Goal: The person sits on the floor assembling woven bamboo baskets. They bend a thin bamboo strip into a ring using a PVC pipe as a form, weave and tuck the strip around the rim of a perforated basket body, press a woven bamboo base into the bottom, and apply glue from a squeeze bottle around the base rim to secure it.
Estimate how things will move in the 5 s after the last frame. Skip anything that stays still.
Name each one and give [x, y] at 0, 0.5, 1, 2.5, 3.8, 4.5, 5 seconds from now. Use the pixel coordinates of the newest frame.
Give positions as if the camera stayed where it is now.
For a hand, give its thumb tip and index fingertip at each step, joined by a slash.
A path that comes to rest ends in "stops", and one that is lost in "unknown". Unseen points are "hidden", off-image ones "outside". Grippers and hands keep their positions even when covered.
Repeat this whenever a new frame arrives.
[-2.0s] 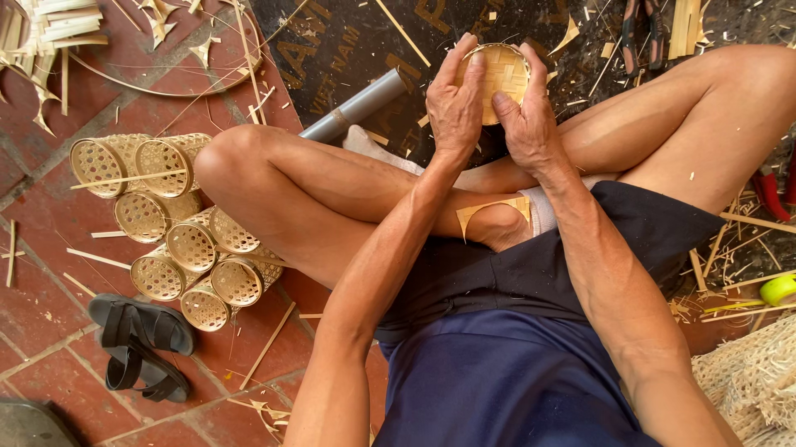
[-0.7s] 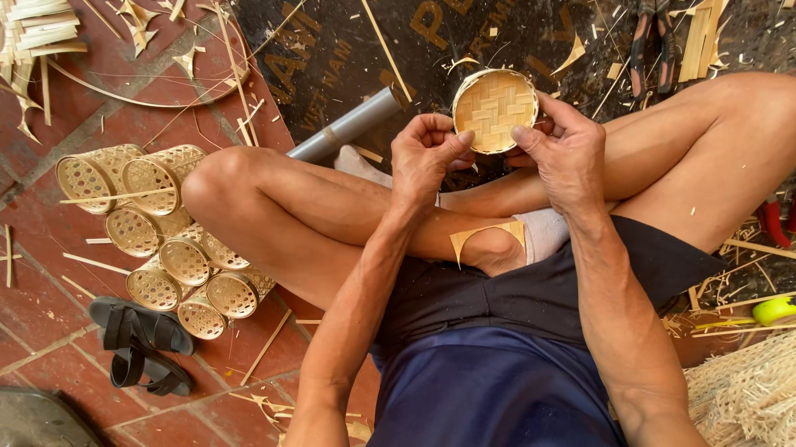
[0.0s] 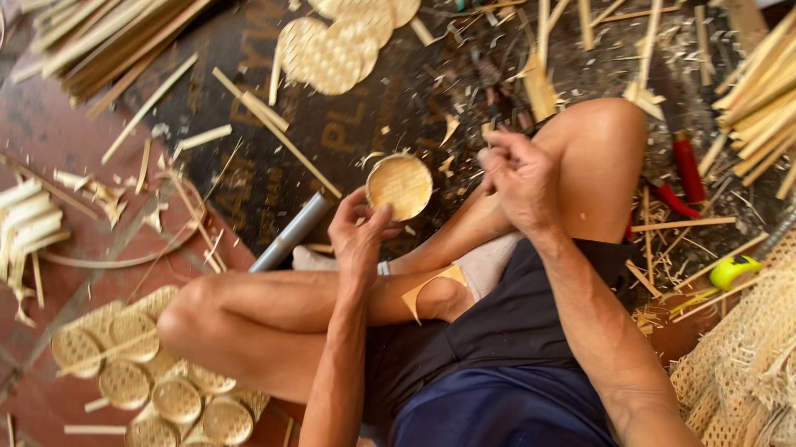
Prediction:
small woven bamboo basket: [399, 186] [382, 169] stops
gray PVC pipe: [290, 235] [290, 235] [290, 235] [258, 174] [402, 208] [412, 215] [408, 214]
thin bamboo strip: hidden hidden hidden [437, 60] [507, 203] stops
left hand: [386, 206]/[370, 188] [311, 160]/[302, 171] [283, 142]/[279, 144] [261, 172]/[244, 135] [361, 206]/[413, 202] [376, 204]/[421, 209] [373, 209]/[421, 211]
right hand: [488, 153]/[488, 138] [647, 99]/[641, 96] [569, 122]/[567, 116] [468, 25]/[440, 33] [540, 211]/[552, 189] [546, 221]/[553, 196] [556, 207]/[554, 202]

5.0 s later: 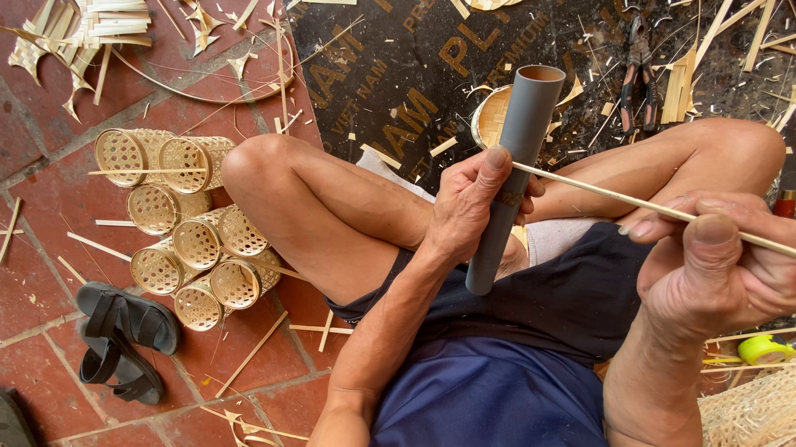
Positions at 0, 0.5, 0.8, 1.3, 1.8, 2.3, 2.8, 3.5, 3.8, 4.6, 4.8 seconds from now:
small woven bamboo basket: [500, 118] [500, 118] [500, 118] [500, 118] [500, 118] [500, 118] [500, 118] [500, 118] [500, 118] [500, 118] [519, 128]
gray PVC pipe: [510, 179] [502, 180] [491, 188] [512, 227] [531, 263] [470, 204] [527, 267] [459, 211] [333, 82] [370, 148] [370, 148]
thin bamboo strip: [653, 207] [632, 255] [611, 185] [586, 228] [559, 274] [527, 184] [534, 256] [598, 252] [579, 151] [521, 138] [516, 128]
left hand: [494, 154]/[528, 180] [479, 161]/[513, 181] [460, 190]/[503, 205] [514, 216]/[518, 216] [501, 256]/[535, 276] [527, 204]/[520, 147] [512, 244]/[532, 270] [505, 254]/[507, 207] [380, 87]/[366, 58] [496, 197]/[519, 183] [501, 180]/[518, 165]
right hand: [722, 223]/[700, 222] [790, 315]/[729, 291] [720, 160]/[701, 170] [451, 223]/[460, 206] [647, 236]/[620, 243] [551, 229]/[555, 209] [563, 268]/[601, 204] [594, 214]/[591, 195] [595, 161]/[601, 139] [539, 206]/[540, 185] [541, 186]/[536, 167]

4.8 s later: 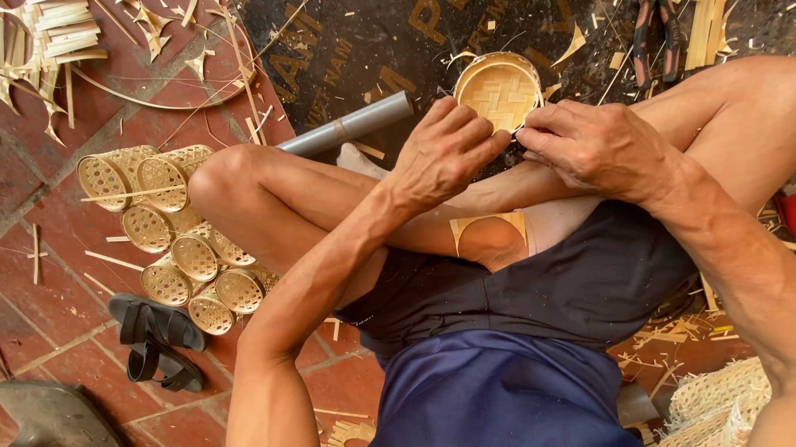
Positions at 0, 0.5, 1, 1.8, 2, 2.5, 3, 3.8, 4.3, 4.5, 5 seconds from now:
thin bamboo strip: [500, 89] [495, 90] [495, 88] [496, 92] [496, 93] [497, 89] [496, 93] [689, 137] [774, 133] outside [678, 78]
red-handled cutting shears: hidden hidden hidden hidden hidden hidden hidden [752, 217] [725, 295] [715, 297] [793, 240]
left hand: [488, 152]/[505, 133] [485, 146]/[493, 128] [482, 148]/[488, 132] [482, 158]/[490, 134] [485, 160]/[490, 136] [492, 156]/[491, 135] [485, 152]/[487, 149] [596, 184]/[601, 179] [669, 229]/[667, 215] [676, 243]/[679, 228] [598, 182]/[606, 166]
right hand: [535, 154]/[526, 134] [524, 146]/[517, 133] [499, 138]/[504, 125] [506, 138]/[516, 133] [514, 132]/[516, 128] [524, 134]/[518, 127] [514, 139]/[517, 135] [712, 208]/[788, 176] [682, 296]/[754, 253] [655, 297]/[724, 238] [761, 226]/outside

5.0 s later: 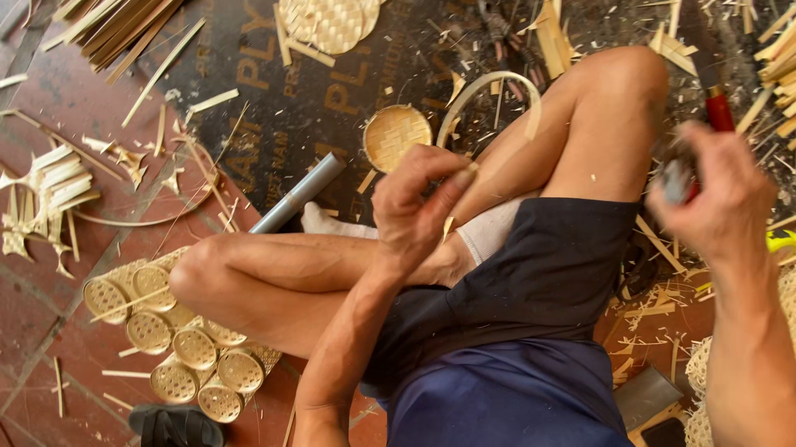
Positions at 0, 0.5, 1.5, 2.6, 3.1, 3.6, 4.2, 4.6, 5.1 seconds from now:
small woven bamboo basket: [398, 138] [398, 138] [385, 122] [391, 118] [390, 120] stops
thin bamboo strip: [490, 87] [421, 125] [393, 120] [399, 116] [398, 122] stops
red-handled cutting shears: [680, 180] [692, 163] stops
left hand: [474, 177]/[470, 163] [424, 196]/[431, 184] [395, 157]/[397, 144] [407, 168]/[407, 152] [404, 170]/[405, 155] [402, 171]/[404, 157] [400, 166]/[400, 153] [402, 158]/[399, 155] [404, 171]/[400, 154]
right hand: [664, 177]/[689, 140] [535, 173]/[518, 144] [436, 167]/[428, 161] [428, 144]/[421, 144] [437, 147]/[429, 147] [433, 150]/[431, 149] [420, 150]/[435, 147] stops

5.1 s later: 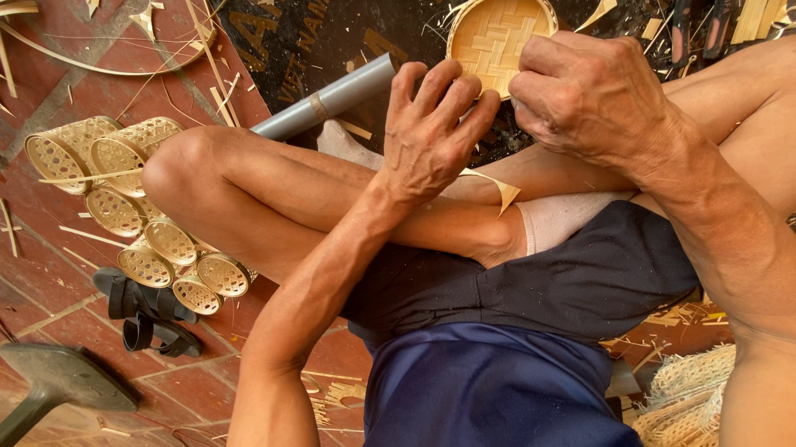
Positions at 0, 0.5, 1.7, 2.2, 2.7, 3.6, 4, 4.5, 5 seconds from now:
small woven bamboo basket: [501, 43] [499, 37] [499, 23] [505, 40] [516, 90] [517, 116] [522, 116] [531, 110] [534, 114]
gray PVC pipe: [323, 102] [323, 102] hidden hidden [325, 82] [710, 185] [673, 183] [583, 145] [547, 125]
thin bamboo strip: [501, 42] [499, 35] [502, 19] hidden hidden hidden hidden hidden hidden
left hand: [484, 113]/[490, 89] [486, 110]/[493, 83] [460, 37]/[450, 33] [442, 87]/[454, 89] [353, 62]/[347, 29] [482, 169]/[482, 93] [487, 175]/[490, 105] [496, 169]/[499, 95] [502, 173]/[504, 100]
right hand: [516, 91]/[538, 94] [532, 90]/[530, 76] outside [579, 52]/[568, 21] [631, 16]/outside [698, 163]/[676, 136] [724, 253]/[702, 226] [678, 239]/[656, 216] [633, 202]/[604, 176]

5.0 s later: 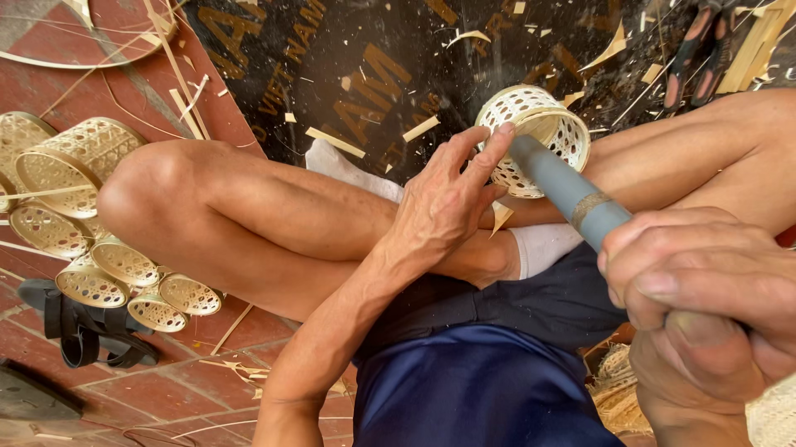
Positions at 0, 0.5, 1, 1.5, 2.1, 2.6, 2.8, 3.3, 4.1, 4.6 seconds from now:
small woven bamboo basket: [532, 140] [537, 133] [529, 141] [529, 135] [550, 142] [563, 134] [562, 128] [558, 126] [549, 111] [537, 97]
gray PVC pipe: [595, 211] [596, 241] [595, 238] [607, 237] [619, 235] [613, 223] [647, 247] [668, 265] [633, 214] [584, 183]
left hand: [496, 195]/[510, 130] [497, 183]/[514, 120] [488, 187]/[504, 126] [492, 173]/[503, 113] [526, 197]/[527, 108] [540, 183]/[553, 89] [535, 179]/[548, 85] [531, 120]/[571, 77] [522, 180]/[544, 65] [531, 169]/[561, 55]
right hand: [687, 314]/[650, 272] [659, 291]/[642, 266] [636, 291]/[620, 265] [716, 319]/[724, 313] [713, 283]/[694, 252] [689, 278]/[698, 235] [716, 286]/[730, 266] [749, 343]/[771, 338] [685, 310]/[686, 283] [639, 263]/[634, 235]

